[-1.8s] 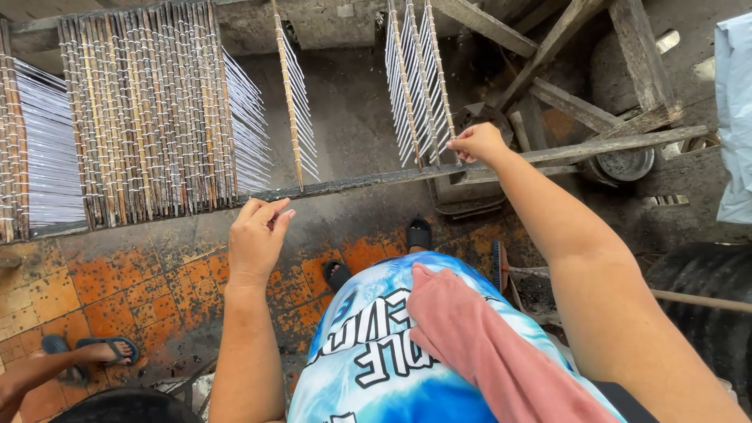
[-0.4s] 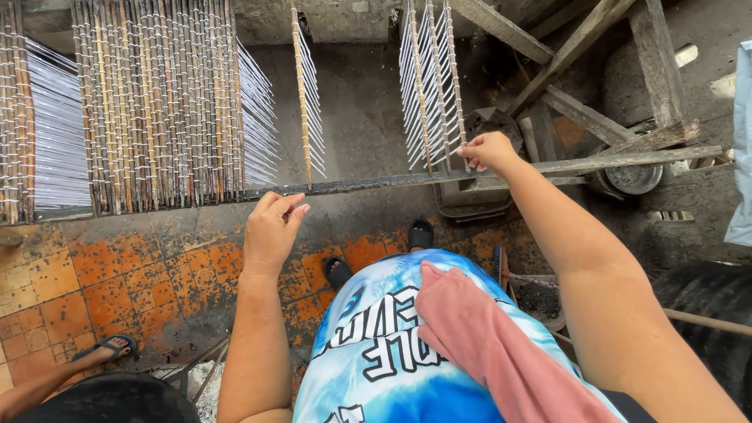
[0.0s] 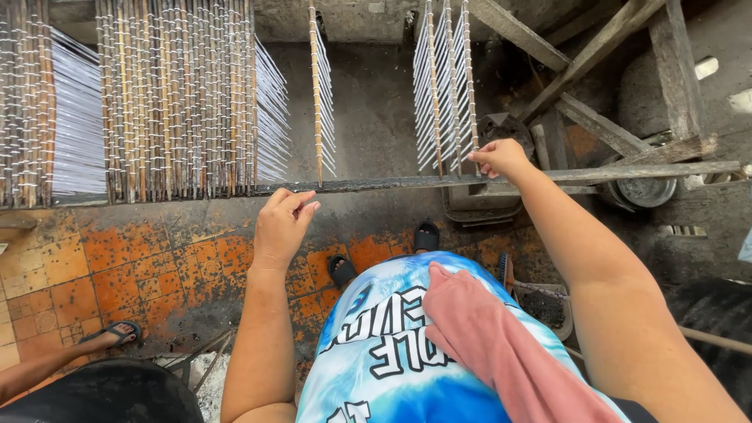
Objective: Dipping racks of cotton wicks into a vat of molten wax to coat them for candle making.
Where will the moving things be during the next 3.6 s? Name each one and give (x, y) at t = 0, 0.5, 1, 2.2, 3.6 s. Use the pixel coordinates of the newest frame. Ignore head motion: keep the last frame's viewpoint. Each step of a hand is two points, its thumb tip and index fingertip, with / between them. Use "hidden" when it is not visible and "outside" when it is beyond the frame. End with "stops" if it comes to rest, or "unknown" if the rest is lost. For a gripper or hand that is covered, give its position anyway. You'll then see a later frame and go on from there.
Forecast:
wooden rod with a few white wicks: hidden hidden (245, 92) (171, 71) outside
left hand: (316, 204)/(312, 195) (239, 189)/(240, 187) (258, 166)/(242, 166) (179, 178)/(169, 175) outside
right hand: (470, 157)/(478, 158) (514, 148)/(520, 153) (458, 187)/(460, 183) (484, 126)/(485, 123) outside

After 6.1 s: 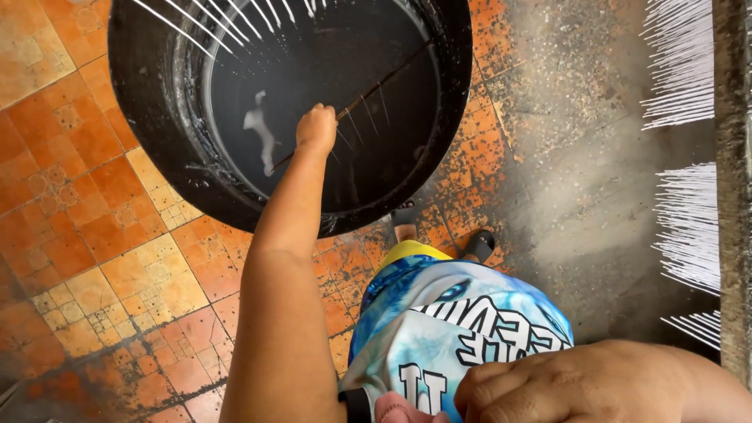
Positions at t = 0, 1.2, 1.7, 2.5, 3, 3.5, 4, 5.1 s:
wooden rod with a few white wicks: (350, 107) (351, 104) (293, 62) (295, 76) (266, 81) (343, 113) (348, 127) (354, 109)
left hand: (335, 124)/(327, 120) (330, 123)/(324, 125) (279, 84)/(270, 75) (282, 100)/(274, 95) (242, 112)/(237, 108) (315, 149)/(309, 146) (337, 134)/(336, 133) (333, 116)/(336, 118)

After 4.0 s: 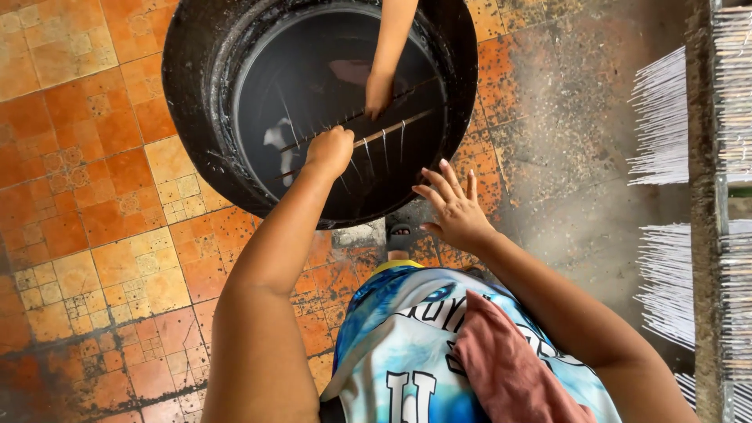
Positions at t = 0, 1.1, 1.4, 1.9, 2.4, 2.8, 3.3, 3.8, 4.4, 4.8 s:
wooden rod with a few white wicks: (356, 143) (364, 132) (359, 134) (346, 110) (298, 54) (292, 58) (359, 136) stops
left hand: (345, 148)/(344, 147) (344, 135)/(346, 137) (336, 137)/(339, 143) (318, 125)/(313, 124) (254, 89)/(254, 80) (247, 91)/(250, 82) (331, 162)/(327, 159) (342, 142)/(338, 137) (341, 129)/(341, 130) (338, 134)/(340, 137)

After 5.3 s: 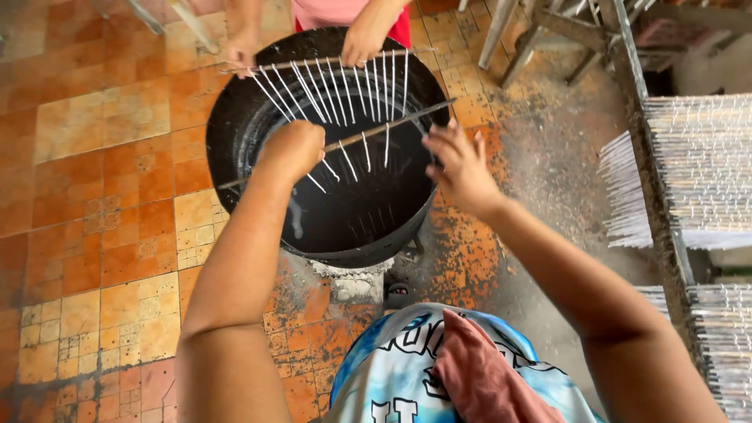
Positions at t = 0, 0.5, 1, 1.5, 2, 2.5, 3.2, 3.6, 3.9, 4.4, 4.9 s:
wooden rod with a few white wicks: (337, 145) (304, 109) (312, 85) (308, 91) (311, 94) (338, 145) (358, 179) (358, 180) (357, 184) (353, 179) (336, 122)
left hand: (318, 157)/(318, 153) (276, 126)/(275, 127) (337, 83)/(321, 81) (299, 91)/(290, 89) (305, 114)/(289, 86) (322, 162)/(320, 162) (352, 185)/(350, 183) (353, 185)/(352, 183) (352, 188)/(352, 186) (348, 186)/(346, 182) (328, 138)/(316, 138)
right hand: (428, 171)/(423, 140) (416, 71)/(416, 63) (424, 51)/(420, 43) (427, 53)/(424, 45) (422, 59)/(419, 52) (414, 129)/(427, 81) (387, 236)/(396, 206) (388, 236)/(398, 208) (389, 237)/(398, 209) (389, 234)/(395, 212) (395, 235)/(405, 225)

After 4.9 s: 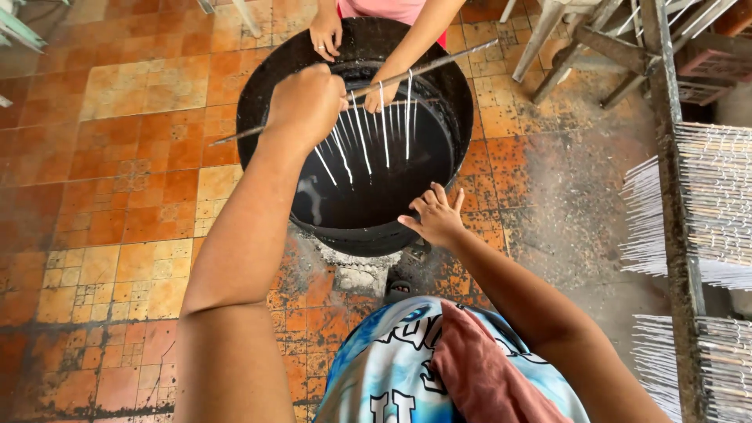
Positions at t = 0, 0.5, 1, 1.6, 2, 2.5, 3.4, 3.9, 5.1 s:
wooden rod with a few white wicks: (355, 93) (346, 67) (335, 58) (353, 93) (369, 163) (374, 162) (370, 161) (348, 107) (734, 224)
left hand: (346, 107)/(335, 106) (331, 77)/(322, 79) (332, 73)/(316, 72) (341, 104)/(328, 105) (360, 170)/(359, 168) (368, 165)/(367, 164) (363, 164)/(363, 163) (339, 115)/(339, 111) (643, 212)/(637, 196)
right hand: (400, 215)/(411, 210) (399, 216)/(411, 213) (400, 217)/(412, 214) (400, 218)/(413, 215) (399, 220)/(415, 213) (398, 221)/(414, 210) (399, 225)/(413, 213) (476, 319)/(484, 297) outside

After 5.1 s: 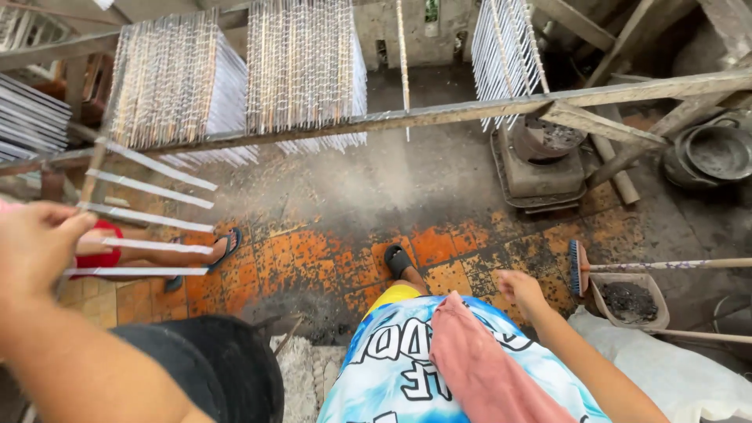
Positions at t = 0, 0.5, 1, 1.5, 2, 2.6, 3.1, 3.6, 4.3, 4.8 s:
wooden rod with a few white wicks: (96, 159) outside outside outside outside (367, 29) (377, 43) (381, 44) (386, 37) (387, 38)
left hand: (92, 216)/(82, 219) (269, 26)/(269, 26) outside (299, 10)/outside (317, 0)/(311, 4) (362, 95)/(358, 97) (376, 104)/(372, 107) (383, 106)/(379, 108) (391, 101)/(386, 104) (394, 102)/(387, 105)
right hand: (499, 272)/(494, 274) (434, 10)/(425, 12) outside outside outside (493, 29)/(480, 37) (496, 36)/(483, 45) (493, 40)/(481, 49) stops

